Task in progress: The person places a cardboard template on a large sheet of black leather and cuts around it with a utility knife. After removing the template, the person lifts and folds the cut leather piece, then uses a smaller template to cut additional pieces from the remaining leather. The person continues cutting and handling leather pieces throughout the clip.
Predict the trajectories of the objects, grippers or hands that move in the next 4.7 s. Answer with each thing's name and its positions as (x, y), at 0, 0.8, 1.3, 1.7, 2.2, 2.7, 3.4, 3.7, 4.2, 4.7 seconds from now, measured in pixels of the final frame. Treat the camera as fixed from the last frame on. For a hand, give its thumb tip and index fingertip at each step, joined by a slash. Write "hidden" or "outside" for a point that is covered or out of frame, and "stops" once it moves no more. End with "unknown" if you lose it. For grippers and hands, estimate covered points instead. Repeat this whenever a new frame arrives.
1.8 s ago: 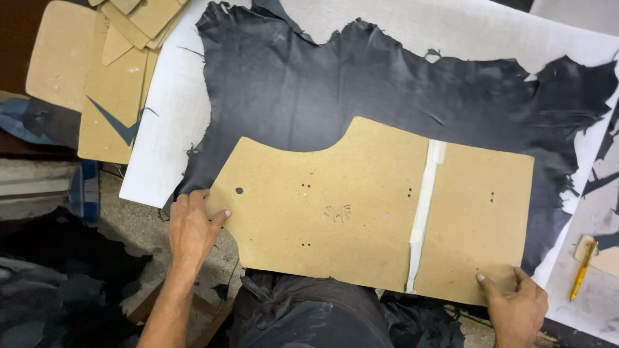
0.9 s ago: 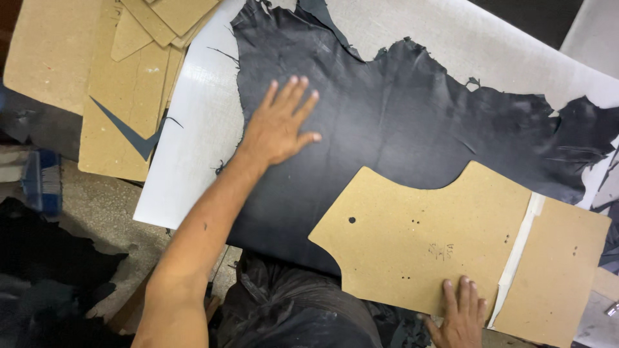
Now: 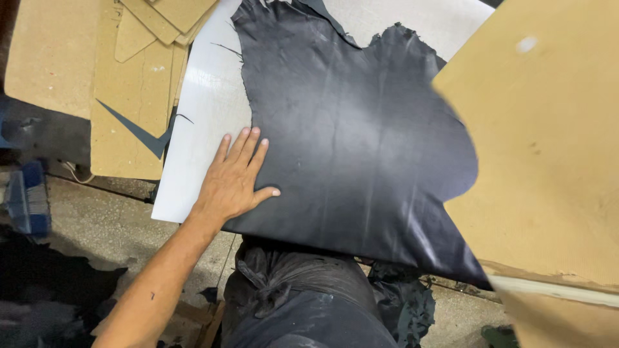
large taped cardboard template: (546, 184) (415, 163) (386, 155) (382, 155) (388, 165) (413, 166) (387, 158) (387, 160) (376, 161) (362, 164)
left hand: (283, 191)/(266, 138) (290, 203)/(275, 161) (270, 196)/(257, 162) (259, 200)/(242, 168) (260, 214)/(244, 181) (344, 238)/(340, 225) (264, 206)/(257, 183) (267, 217)/(256, 186) (259, 218)/(251, 189) (244, 221)/(234, 192)
right hand: (580, 272)/(594, 247) (412, 230)/(412, 221) (409, 237)/(401, 233) (465, 201)/(497, 184) (457, 207)/(486, 187) (461, 205)/(500, 176) (466, 208)/(504, 179) (466, 209)/(504, 180) (463, 205)/(502, 177) (454, 206)/(495, 181)

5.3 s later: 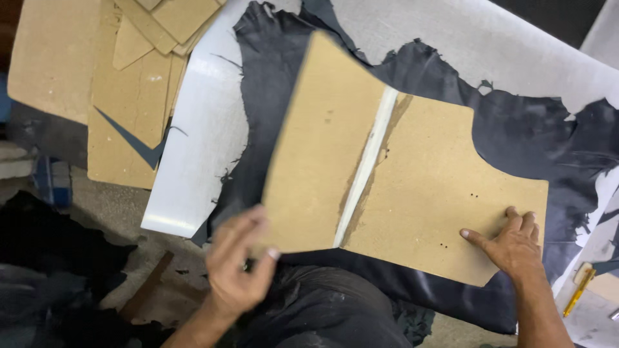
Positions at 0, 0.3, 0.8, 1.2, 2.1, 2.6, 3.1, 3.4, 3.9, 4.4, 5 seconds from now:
large taped cardboard template: (397, 179) (431, 183) (441, 185) (437, 183) (388, 179) (385, 178) (368, 178) (369, 176) (391, 178) (387, 174) (424, 181)
left hand: (278, 248)/(272, 225) (415, 327)/(422, 297) (430, 325)/(442, 306) (421, 324)/(429, 301) (257, 214)/(248, 194) (262, 214)/(251, 188) (327, 167)/(297, 120) (328, 165)/(294, 119) (326, 157)/(294, 108) (262, 166)/(249, 143) (371, 274)/(367, 239)
right hand: (460, 236)/(512, 209) (475, 230)/(519, 208) (478, 224)/(496, 208) (471, 233)/(521, 209) (464, 239)/(517, 216) (459, 238)/(512, 210) (450, 233)/(505, 210) (443, 233)/(493, 211) (445, 227)/(491, 205) (453, 228)/(504, 205) (464, 234)/(518, 212)

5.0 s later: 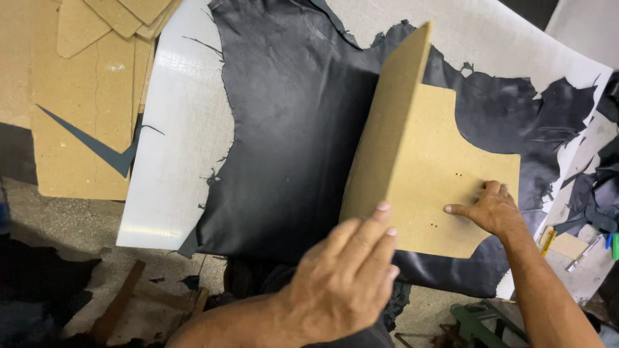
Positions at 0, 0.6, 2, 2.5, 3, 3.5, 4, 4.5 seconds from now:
large taped cardboard template: (411, 164) (379, 161) (400, 174) (403, 172) (392, 168) (382, 163) (378, 161) (375, 160)
silver utility knife: (583, 254) (583, 254) (583, 254) (583, 254) (594, 246) (584, 208) (309, 51) (293, 43)
left hand: (385, 263)/(378, 229) (265, 192)/(248, 157) unknown
right hand: (444, 211)/(488, 186) (444, 212)/(488, 185) (427, 201)/(469, 175) (427, 200)/(468, 173) (603, 244)/(605, 245) (564, 211)/(570, 206) (326, 66)/(306, 38) (301, 55)/(282, 30)

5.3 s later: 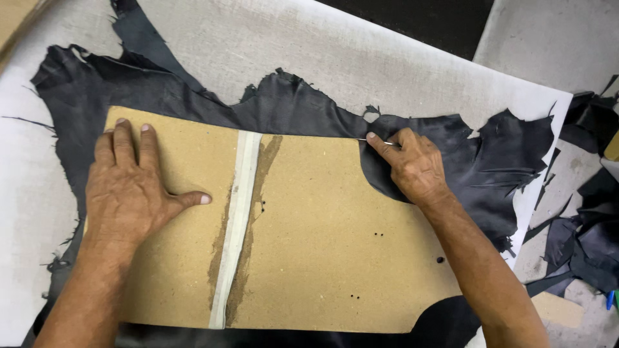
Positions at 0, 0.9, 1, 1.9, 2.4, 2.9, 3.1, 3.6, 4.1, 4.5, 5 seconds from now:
large taped cardboard template: (266, 232) (269, 224) (265, 223) (256, 236) (258, 234) (281, 236) (279, 232) (313, 234) (353, 243) (361, 254) (360, 258)
silver utility knife: (385, 143) (342, 104) (354, 59) (379, 169) (364, 178) (428, 213) (470, 212) (470, 221) (465, 281) (461, 312) (440, 320)
left hand: (210, 200)/(146, 129) (215, 200)/(149, 124) (218, 198)/(153, 124) (347, 226)/(342, 163) (343, 224)/(338, 158) (344, 229)/(327, 159) (339, 229)/(322, 160) (416, 302)/(443, 250) (398, 301)/(432, 249) (400, 299)/(434, 253) (393, 301)/(419, 268)
right hand: (395, 151)/(367, 137) (343, 110)/(354, 108) (344, 80)/(352, 83) (386, 185)/(391, 162) (368, 198)/(367, 171) (432, 220)/(416, 205) (468, 213)/(455, 204) (468, 233)/(470, 214) (457, 282)/(461, 262) (469, 332)/(470, 317) outside/(460, 339)

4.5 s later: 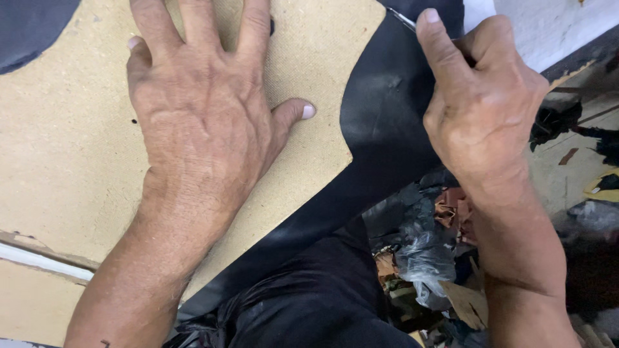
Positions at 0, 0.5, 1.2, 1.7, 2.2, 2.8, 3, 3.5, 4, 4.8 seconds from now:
large taped cardboard template: (106, 164) (123, 164) (84, 184) (89, 181) (56, 225) (84, 206) (83, 207) (83, 203) (52, 213) (23, 263)
silver utility knife: (408, 23) (384, 75) (357, 133) (374, 170) (286, 29) outside outside outside (190, 212) outside
left hand: (307, 110)/outside (300, 123)/(267, 44) (304, 99)/outside (318, 113)/outside (187, 115)/(75, 33) (136, 130)/outside (139, 128)/outside (137, 120)/outside (18, 237)/outside outside
right hand: (451, 41)/(430, 14) (472, 98)/(440, 69) (357, 147)/(360, 125) (380, 189)/(377, 167) (315, 56)/(284, 8) outside (0, 12)/outside outside (199, 221)/(185, 205) outside

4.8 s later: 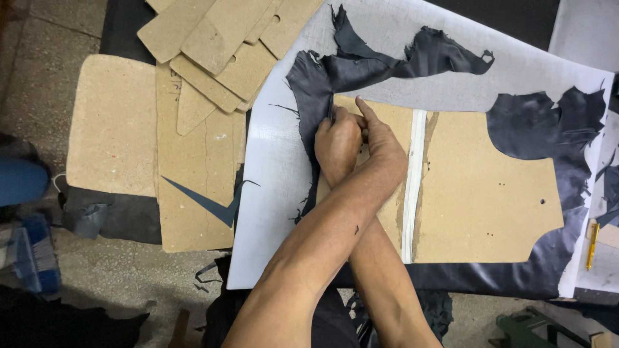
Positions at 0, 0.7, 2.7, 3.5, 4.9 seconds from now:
large taped cardboard template: (430, 189) (425, 191) (381, 178) (423, 189) (427, 184)
silver utility knife: (332, 114) (314, 285) (540, 271) (461, 266) hidden
yellow pen: (592, 246) (592, 246) (592, 246) (592, 246) (544, 208)
left hand: (353, 163)/(356, 142) (349, 173)/(364, 139) (310, 225)/(335, 159) (417, 136)/(417, 111) (411, 217)/(407, 178)
right hand: (327, 113)/(334, 97) (313, 294)/(316, 283) (554, 286)/(544, 270) (460, 263)/(469, 252) (537, 208)/(548, 204)

